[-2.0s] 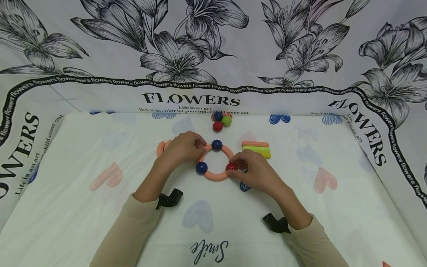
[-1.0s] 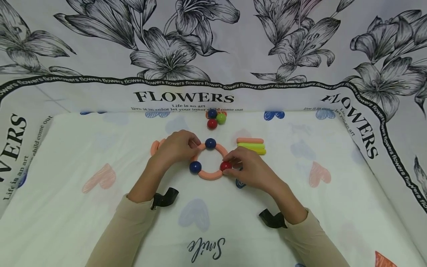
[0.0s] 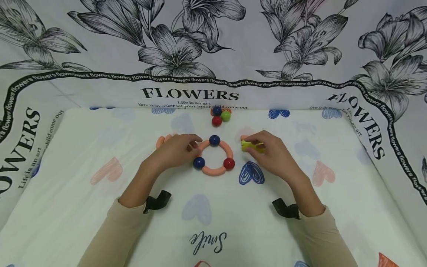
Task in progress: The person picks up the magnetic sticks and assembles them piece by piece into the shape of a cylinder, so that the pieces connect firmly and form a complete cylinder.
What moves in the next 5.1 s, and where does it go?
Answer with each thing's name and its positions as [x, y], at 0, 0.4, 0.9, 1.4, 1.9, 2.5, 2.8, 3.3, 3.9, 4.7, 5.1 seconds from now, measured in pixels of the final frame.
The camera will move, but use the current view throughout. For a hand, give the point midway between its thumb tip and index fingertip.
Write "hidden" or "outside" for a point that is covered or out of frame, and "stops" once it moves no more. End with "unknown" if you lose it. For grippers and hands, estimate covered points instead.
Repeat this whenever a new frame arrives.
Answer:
yellow magnetic stick: [254, 149] [254, 149] [254, 149] [252, 150] [228, 138] [204, 140] [200, 149] [199, 151] stops
left hand: [196, 146] [194, 160] [195, 164] stops
right hand: [241, 146] [247, 146] [246, 150] [245, 151] [222, 140] [198, 145] [194, 151] [193, 155] [193, 156] [218, 144] [242, 136]

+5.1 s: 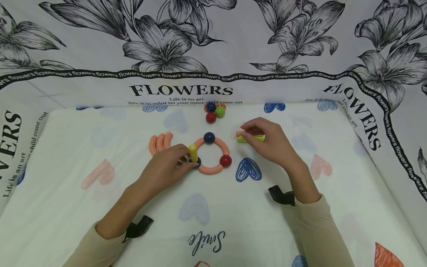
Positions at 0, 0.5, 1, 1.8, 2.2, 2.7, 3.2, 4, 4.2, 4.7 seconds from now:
lime green magnetic stick: [251, 139] [247, 141] [245, 140] [245, 144] [238, 139] [212, 123] [206, 125] stops
right hand: [237, 133] [237, 139] [241, 141] [244, 145] [235, 141] [208, 127] [202, 126] stops

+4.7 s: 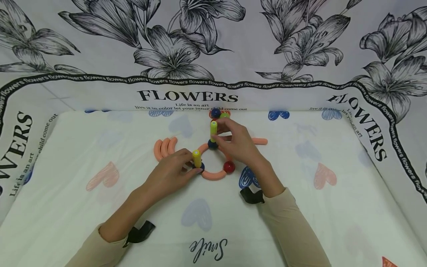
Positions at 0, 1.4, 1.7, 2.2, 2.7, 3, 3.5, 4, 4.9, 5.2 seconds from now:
straight peach magnetic stick: [259, 141] [259, 141] [259, 141] [250, 141] [248, 142] [243, 139] [230, 140] [234, 150] [232, 157] [231, 157]
right hand: [208, 132] [233, 126] [239, 134] [246, 142] [243, 142] [239, 139] [227, 140] [231, 152] [227, 159] [226, 160]

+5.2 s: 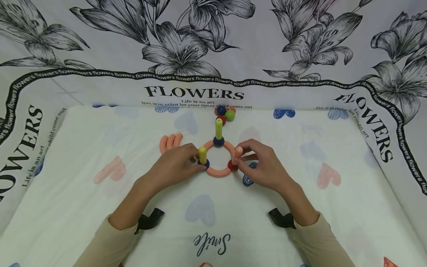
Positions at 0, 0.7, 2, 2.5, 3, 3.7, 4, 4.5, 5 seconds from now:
red magnetic ball: [222, 119] [222, 119] [222, 119] [222, 119] [221, 120] [224, 126] [225, 127] [231, 125] [233, 115]
right hand: [231, 158] [231, 158] [223, 117] [218, 120] [216, 124] [217, 128] [216, 130] [224, 128] [227, 116]

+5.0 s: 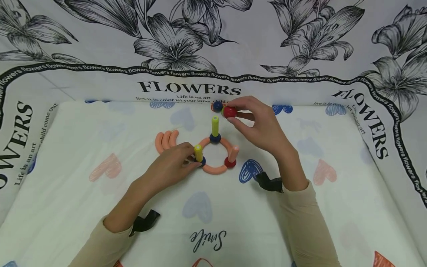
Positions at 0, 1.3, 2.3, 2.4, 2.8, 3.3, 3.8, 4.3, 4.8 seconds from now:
red magnetic ball: [230, 112] [217, 115] stops
right hand: [223, 114] [210, 118] [210, 117] [210, 116] [215, 109] [220, 103] [219, 107] [219, 114] [221, 112]

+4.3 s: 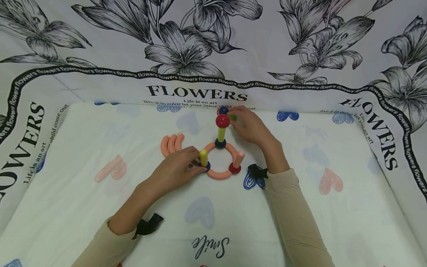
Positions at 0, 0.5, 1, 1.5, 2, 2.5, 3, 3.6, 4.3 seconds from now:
lime green magnetic ball: [233, 117] [234, 117] [236, 119] [235, 116] [238, 115] [242, 118] [219, 133] [206, 146] [203, 150]
right hand: [225, 119] [227, 116] [227, 120] [228, 117] [231, 117] [235, 122] [212, 139] [199, 151] [196, 156]

